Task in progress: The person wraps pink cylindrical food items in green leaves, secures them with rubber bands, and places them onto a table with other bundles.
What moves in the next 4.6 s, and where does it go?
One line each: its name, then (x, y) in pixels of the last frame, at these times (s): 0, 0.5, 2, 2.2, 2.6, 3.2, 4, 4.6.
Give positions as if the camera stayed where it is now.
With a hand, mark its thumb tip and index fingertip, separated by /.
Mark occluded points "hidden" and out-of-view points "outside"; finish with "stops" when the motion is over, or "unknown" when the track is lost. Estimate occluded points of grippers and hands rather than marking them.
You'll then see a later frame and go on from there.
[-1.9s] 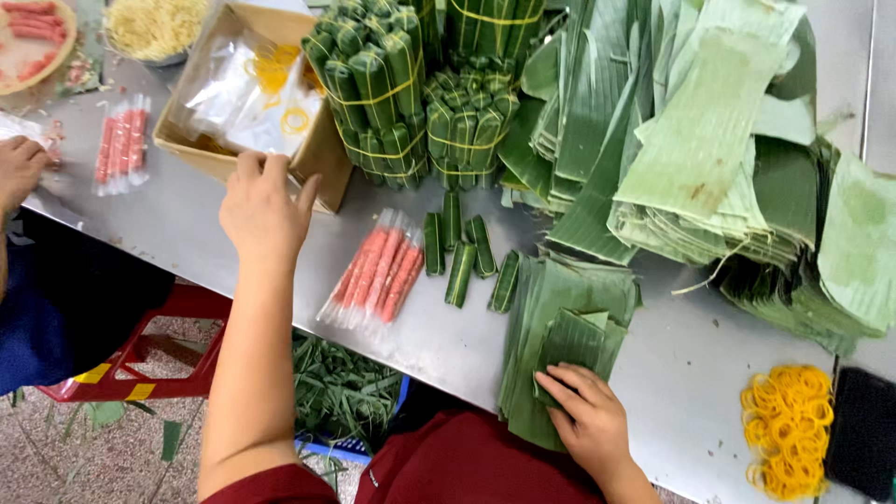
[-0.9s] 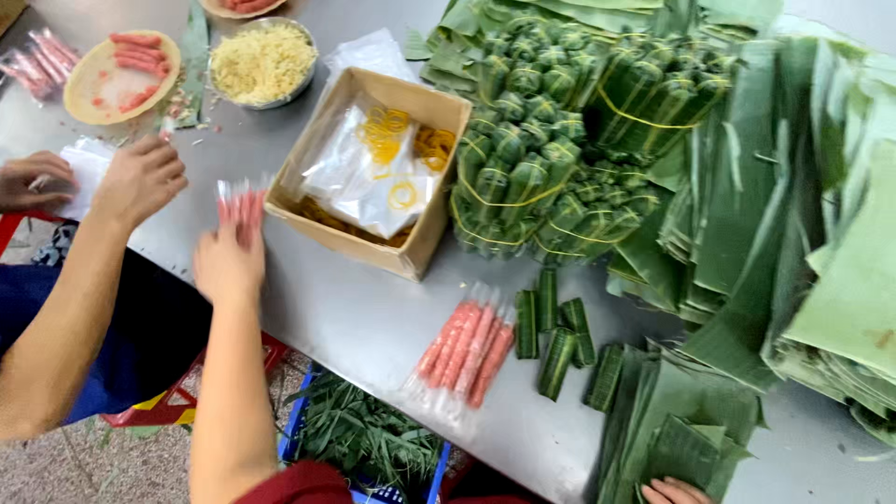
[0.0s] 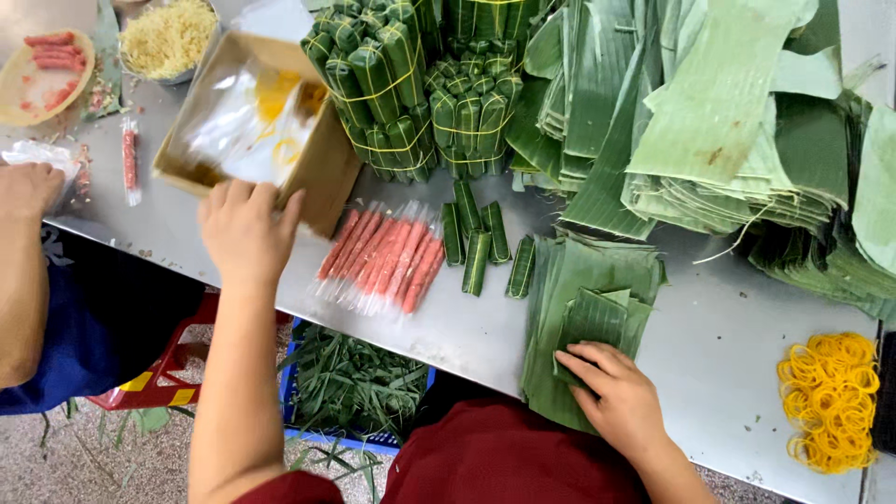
cardboard box: (255, 129) (196, 240) (217, 260) stops
small banana leaf pieces: (594, 326) (594, 326) (594, 326) (594, 326) (590, 313) (598, 305) (571, 339) (586, 344)
dark banana leaf wrapper: (591, 294) (591, 294) (591, 294) (591, 294) (591, 294) (591, 294) (582, 322) (582, 326)
left hand: (299, 197)/(274, 201) (237, 322)/(203, 317) (539, 332)/(537, 343) (549, 341)/(525, 342) (557, 353)/(556, 329) (563, 339)/(573, 330) (559, 426)/(563, 407) (578, 348)/(583, 334)
right hand: (574, 388)/(562, 353) (571, 394)/(557, 361) (605, 362)/(603, 381) (596, 365)/(611, 378) (581, 380)/(595, 344) (583, 367)/(586, 341) (576, 373)/(575, 348) (580, 380)/(587, 355)

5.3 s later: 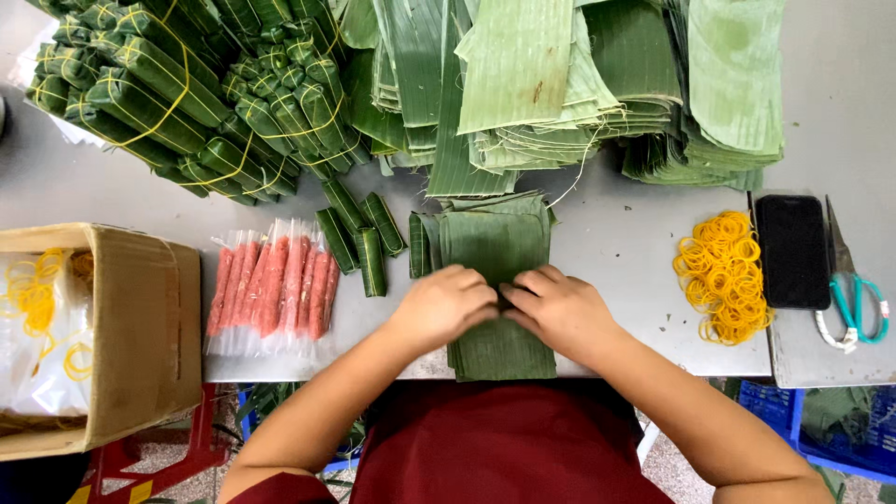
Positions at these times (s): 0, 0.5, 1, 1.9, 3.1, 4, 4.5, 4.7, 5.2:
dark banana leaf wrapper: (500, 294) (501, 267) (499, 222) (511, 332) (514, 342) (491, 333) (501, 339) (517, 345) (470, 318)
left hand: (489, 312)/(486, 297) (486, 286)/(485, 261) (484, 239)/(491, 208) (493, 383)/(499, 270) (499, 377)/(521, 298) (505, 382)/(473, 279) (508, 387)/(488, 282) (515, 402)/(508, 288) (483, 367)/(458, 273)
right hand: (508, 318)/(504, 291) (516, 285)/(507, 257) (506, 244)/(507, 211) (516, 376)/(518, 292) (535, 305)/(518, 297) (736, 266)/(746, 272) (744, 268)/(755, 269) (606, 306)/(606, 296) (509, 356)/(504, 356)

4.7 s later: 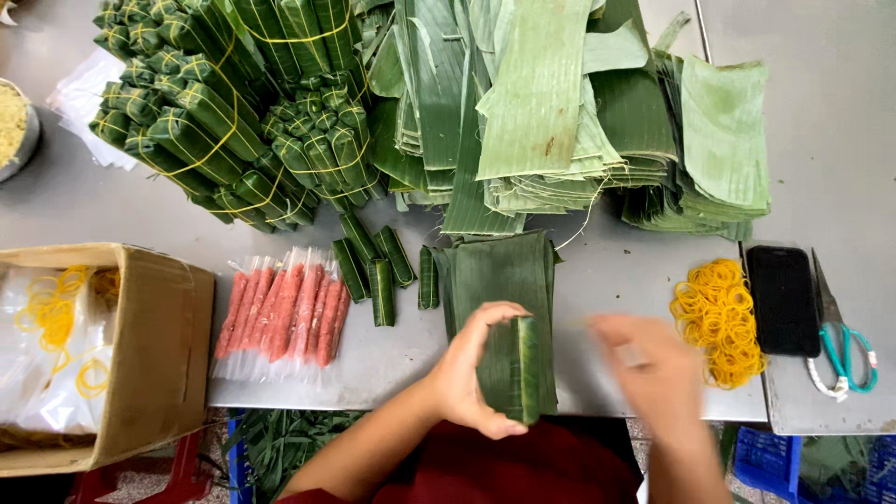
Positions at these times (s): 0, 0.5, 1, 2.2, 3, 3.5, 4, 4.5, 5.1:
dark banana leaf wrapper: (524, 368) (476, 342) (390, 311) (418, 324) (411, 301) stops
yellow rubber band: hidden (484, 359) (453, 362) (422, 321) hidden hidden hidden hidden hidden
tall stack of bundled leaf rolls: (200, 143) (200, 143) (200, 143) (200, 143) (207, 133) (201, 118) (182, 146) stops
bundle of leaf rolls: (322, 144) (322, 144) (322, 144) (322, 144) (336, 140) (338, 131) (306, 162) stops
pale banana leaf sheet: (532, 84) (532, 84) (532, 84) (532, 84) (532, 84) (532, 84) (532, 84) (419, 215) (437, 334)
narrow banana leaf strip: (613, 50) (613, 50) (613, 50) (613, 50) (613, 50) (613, 50) (613, 50) (613, 50) (527, 111)
left hand: (519, 426)/(514, 315) (486, 392)/(466, 299) (418, 351)/(417, 271) (440, 370)/(421, 280) (301, 211)/(272, 198) (300, 196)/(268, 178) (324, 264)/(294, 265) (419, 240)/(440, 213) (416, 327)/(454, 311)
right hand: (606, 337)/(605, 328) (514, 380)/(509, 381) (500, 431)/(494, 416) (465, 322)/(458, 317) (357, 187)/(355, 189) (355, 185)/(352, 184) (432, 239)/(437, 184) (504, 221)/(501, 199) (504, 137)/(516, 86)

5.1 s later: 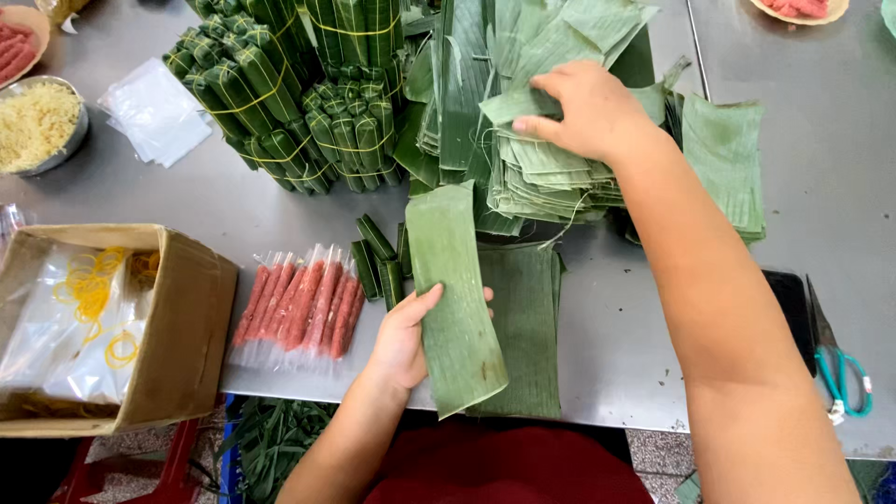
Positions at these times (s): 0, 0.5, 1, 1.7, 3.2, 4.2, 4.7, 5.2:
pale banana leaf sheet: (455, 298) (459, 301) (512, 380) (503, 351) (511, 284) stops
narrow banana leaf strip: (546, 104) (449, 277) (573, 364) (502, 347) (502, 316) (509, 299) (513, 299) (503, 299)
pink meat stick: hidden hidden hidden hidden (458, 319) (507, 328) hidden hidden
dark banana leaf wrapper: (518, 330) (518, 330) (518, 330) (518, 330) (518, 330) (518, 330) (518, 330) (525, 303)
left hand: (437, 284)/(472, 276) (436, 270)/(475, 249) (510, 343)/(528, 348) (490, 352)/(479, 333) (462, 326)/(456, 319) (498, 344)/(494, 330) (502, 339)/(503, 318) (506, 397)/(505, 376)
right hand: (525, 124)/(537, 81) (506, 354)/(473, 345) (536, 353)/(523, 328) (527, 349)/(524, 334) (507, 354)/(501, 305) (525, 338)/(531, 327) (525, 340)/(524, 319) (524, 325)/(518, 303)

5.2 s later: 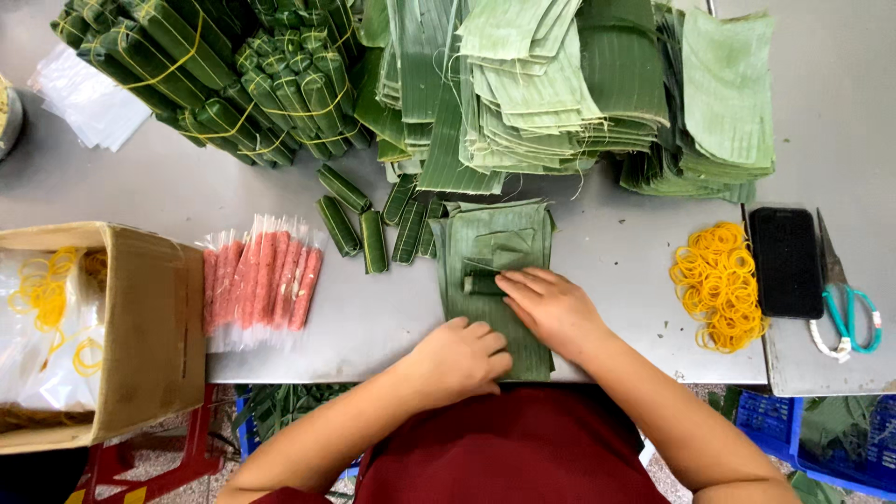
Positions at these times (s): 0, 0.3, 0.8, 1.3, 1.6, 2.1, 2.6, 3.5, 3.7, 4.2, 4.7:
pale banana leaf sheet: (501, 258) (499, 286) (497, 289) (507, 280) hidden hidden hidden hidden hidden hidden hidden
narrow banana leaf strip: (483, 283) (485, 310) (484, 313) hidden hidden hidden hidden hidden hidden hidden hidden
dark banana leaf wrapper: (497, 297) (499, 290) (496, 292) (501, 291) (496, 301) (498, 275) (494, 239) (487, 318) (501, 316) (487, 325) (508, 345)
left hand: (495, 381)/(492, 361) (490, 379)/(487, 358) (493, 371)/(499, 345) (497, 303)/(488, 291) (491, 317)/(489, 297) (490, 289)/(485, 273) (484, 259)/(484, 226) (490, 311)/(501, 274) (494, 335)/(495, 257) (494, 340)/(505, 269) (488, 328)/(547, 312)
right hand: (511, 304)/(502, 282) (524, 380)/(509, 314) (530, 372)/(510, 316) (510, 336)/(505, 310) (510, 315)/(508, 294) (506, 291)/(506, 268) (516, 262)/(507, 234) (502, 362)/(487, 295) (504, 359)/(504, 278) (493, 359)/(488, 305) (490, 343)/(488, 320)

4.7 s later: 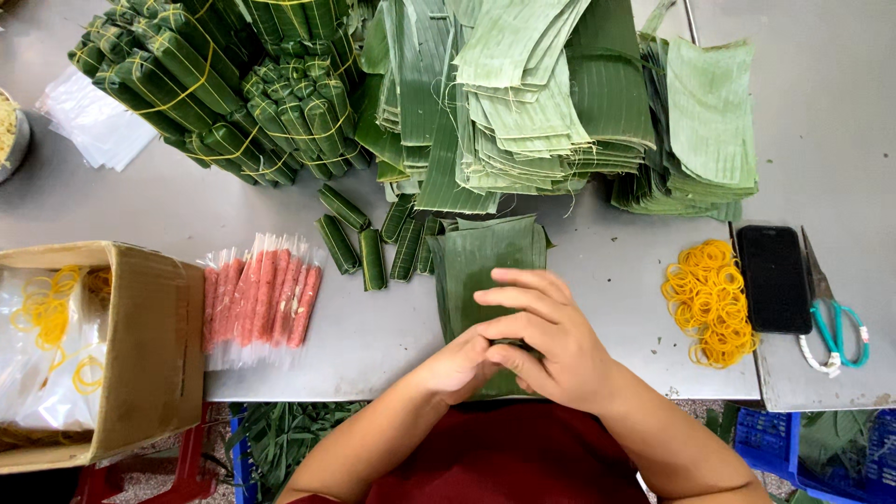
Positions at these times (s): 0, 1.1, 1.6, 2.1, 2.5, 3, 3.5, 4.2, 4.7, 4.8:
dark banana leaf wrapper: (504, 357) (518, 348) (519, 355) (489, 336) (480, 311) (478, 343) (482, 364) (378, 241) (373, 251) (373, 251)
yellow rubber band: hidden hidden (698, 323) (505, 316) (502, 328) (498, 345) (489, 357) hidden hidden hidden
pale banana leaf sheet: (507, 39) (507, 39) (507, 39) (507, 39) (507, 39) (507, 39) (507, 39) (507, 21) (450, 276) (485, 294)
left hand: (485, 341)/(543, 324) (507, 396)/(507, 300) (509, 406)/(519, 298) (497, 379)/(482, 276) (471, 329)/(497, 275) (516, 372)/(453, 298) (484, 422)/(505, 302) (416, 308)/(393, 247) (459, 266)/(476, 243) (489, 302)/(497, 272)
right hand: (487, 356)/(484, 333) (690, 283)/(709, 275) (673, 299)/(676, 298) (528, 332)/(525, 335) (489, 360)/(501, 352) (513, 340)/(501, 280) (516, 322)/(492, 316) (534, 64)/(517, 45) (523, 342)/(510, 320) (540, 300)/(532, 268)

